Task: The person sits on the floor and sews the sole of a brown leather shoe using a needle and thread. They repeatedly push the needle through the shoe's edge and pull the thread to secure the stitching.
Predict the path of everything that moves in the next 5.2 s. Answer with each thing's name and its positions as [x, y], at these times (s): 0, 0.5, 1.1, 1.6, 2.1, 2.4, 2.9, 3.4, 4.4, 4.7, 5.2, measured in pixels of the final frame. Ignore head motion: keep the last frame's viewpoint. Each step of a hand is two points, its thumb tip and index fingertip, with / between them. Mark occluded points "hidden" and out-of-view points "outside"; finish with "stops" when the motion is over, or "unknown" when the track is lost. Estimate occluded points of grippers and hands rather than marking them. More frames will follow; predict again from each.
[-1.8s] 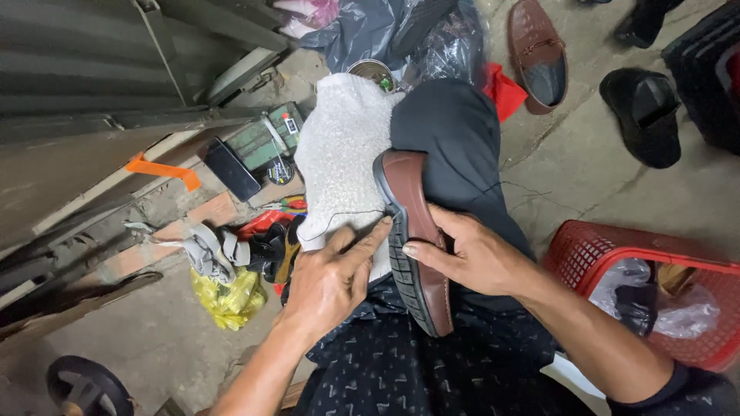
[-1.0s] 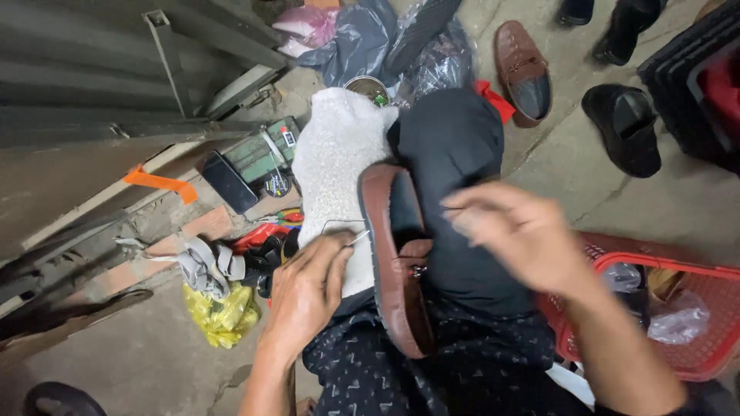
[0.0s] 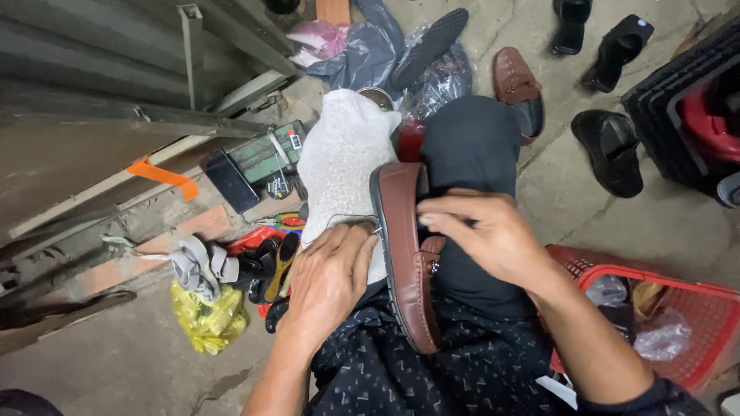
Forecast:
brown leather loafer: [406, 254] [410, 255] [421, 249] [419, 242] [413, 235] [412, 250] [408, 243] [413, 250] [430, 256] [419, 252] [418, 248]
sewing awl needle: [373, 232] [378, 232] [377, 227] [331, 250] [360, 228] [366, 249] [370, 244] [370, 257] [338, 264] [145, 313] [199, 293]
black thread: [349, 216] [346, 216] [364, 212] [358, 222] [369, 211] [349, 212] [345, 206] [351, 213] [383, 237] [352, 227] [352, 237]
left hand: [376, 235]/[372, 245] [384, 232]/[375, 242] [396, 233]/[362, 249] [350, 256]/[327, 272] [374, 239]/[371, 218] [378, 252]/[368, 266] [371, 252]/[357, 281] [382, 250]/[375, 221] [365, 260]/[370, 258] [179, 306]/[187, 295] [216, 287]/[215, 307]
right hand: [431, 216]/[411, 206] [422, 233]/[395, 208] [439, 210]/[397, 201] [441, 196]/[402, 173] [431, 214]/[421, 179] [387, 208]/[385, 207] [399, 199]/[386, 182] [437, 226]/[424, 205] [448, 240]/[431, 239] [433, 235]/[438, 231] [534, 219]/[558, 251]

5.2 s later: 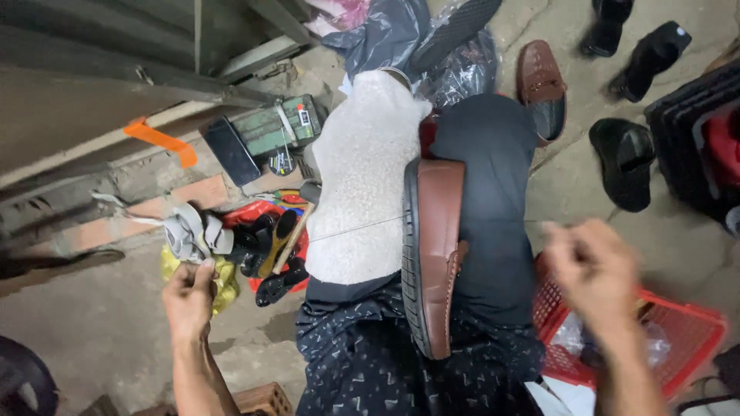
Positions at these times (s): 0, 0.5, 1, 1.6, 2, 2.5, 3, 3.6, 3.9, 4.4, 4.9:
brown leather loafer: [434, 257] [434, 257] [433, 243] [438, 242] [432, 242] [467, 246] [439, 250] [433, 241] stops
sewing awl needle: [192, 266] [375, 228] [387, 232] [408, 239] [384, 243] [349, 212] [381, 230] [398, 233] [399, 229] [401, 230] [416, 221]
black thread: [358, 229] [381, 217] [393, 205] [324, 234] [395, 237] [395, 237] [395, 237] [395, 237] [395, 237] [388, 232] [382, 226]
left hand: [209, 261]/[208, 282] [386, 228]/[389, 202] [398, 217]/[407, 219] [397, 228]/[415, 216] [397, 233]/[405, 218] [357, 232]/[363, 213] [374, 268]/[375, 229] [367, 266]/[389, 238] [366, 259]/[392, 233] [380, 254]/[411, 221] [398, 234]/[429, 223]
right hand: [550, 232]/[570, 268] [492, 199]/[469, 203] [469, 233]/[455, 242] [502, 273]/[478, 256] [409, 267]/[414, 247] [478, 284]/[460, 275] [436, 263]/[437, 270] [431, 254]/[425, 260] [426, 253]/[420, 252] [418, 256]/[430, 254] [419, 250]/[429, 249]

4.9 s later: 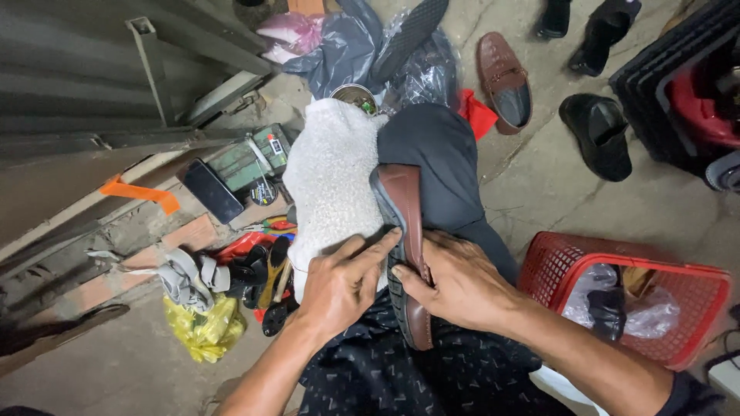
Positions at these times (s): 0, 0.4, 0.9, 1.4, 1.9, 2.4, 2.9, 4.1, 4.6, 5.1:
brown leather loafer: [405, 252] [384, 268] [385, 272] [394, 270] [397, 267] [396, 270] [392, 269] [396, 262] stops
sewing awl needle: [388, 239] [343, 254] [347, 259] [360, 253] [365, 247] [360, 250] [339, 260] [326, 270] [321, 269] [300, 268]
black thread: [350, 254] [344, 251] [344, 276] [349, 266] [354, 257] [359, 249] [345, 253] [345, 253] [345, 253] [345, 243]
left hand: [373, 255]/[401, 239] [335, 270]/[336, 260] [334, 278]/[347, 259] [358, 265]/[358, 260] [356, 259]/[360, 254] [371, 262]/[350, 265] [363, 263]/[323, 283] [316, 283]/[314, 275] [319, 279]/[323, 280] [304, 280]/[303, 272]
right hand: [396, 267]/[409, 263] [485, 209]/[491, 226] [406, 250]/[403, 244] [418, 241]/[404, 230] [401, 240]/[382, 244] [409, 238]/[400, 217] [401, 236]/[391, 221] [388, 264]/[416, 256] [389, 264]/[418, 254] [398, 259]/[424, 253]

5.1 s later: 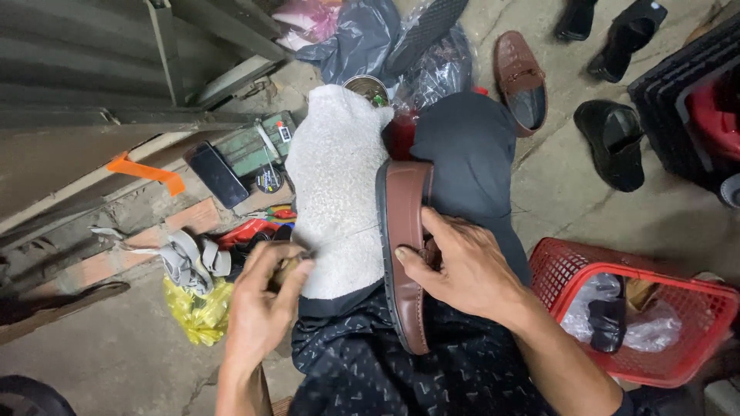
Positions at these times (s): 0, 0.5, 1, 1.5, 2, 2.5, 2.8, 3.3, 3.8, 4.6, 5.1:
brown leather loafer: [405, 254] [406, 258] [403, 256] [403, 256] [403, 258] [429, 261] [429, 261] [414, 257] [407, 253] [397, 260] [392, 262]
sewing awl needle: [303, 257] [342, 241] [355, 234] [351, 249] [300, 230] [387, 267] [388, 268] [373, 257] [384, 244] [361, 242] [358, 244]
black thread: [349, 235] [367, 232] [337, 227] [321, 238] [343, 239] [343, 239] [343, 239] [343, 239] [343, 239] [338, 236] [332, 237]
left hand: [307, 269]/[306, 261] [349, 255]/[359, 233] [359, 246]/[374, 237] [357, 243]/[371, 241] [305, 264]/[306, 234] [355, 303]/[363, 276] [358, 304]/[366, 279] [347, 292]/[358, 267] [355, 281]/[378, 251] [350, 260]/[360, 246] [352, 256]/[360, 247]
right hand: [402, 253]/[429, 248] [407, 258]/[438, 258] [460, 245]/[467, 262] [598, 174]/[600, 175] [385, 273]/[421, 279] [437, 286]/[425, 273] [435, 285]/[426, 269] [410, 269]/[437, 280] [407, 264]/[407, 262] [537, 188]/[542, 194] [453, 252]/[444, 234]

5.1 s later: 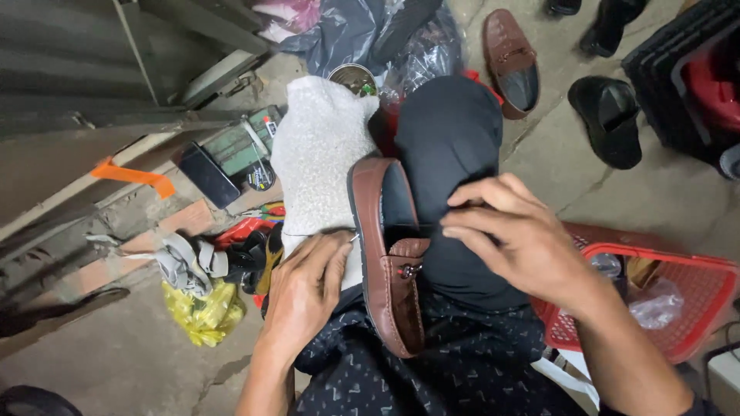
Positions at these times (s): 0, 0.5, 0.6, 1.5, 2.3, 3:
brown leather loafer: [387, 254] [386, 256] [387, 256] [393, 248] [397, 245] [391, 222]
sewing awl needle: [351, 238] [357, 237] [357, 236] [305, 259] [205, 233] [211, 167]
black thread: [324, 232] [316, 232] [316, 232] [334, 234] [318, 226] [318, 212]
black smartphone: [208, 174] [208, 174] [208, 174] [208, 174] [208, 174] [191, 163]
left hand: [345, 250]/[354, 241] [354, 245]/[356, 239] [357, 237]/[360, 246] [346, 256]/[308, 267] [220, 227]/[227, 229] [220, 175]/[169, 175]
right hand: [450, 241]/[440, 223] [405, 225]/[392, 213] [402, 227]/[377, 223] [401, 215]/[390, 201] [438, 189]/[423, 190] [436, 182]/[434, 179]

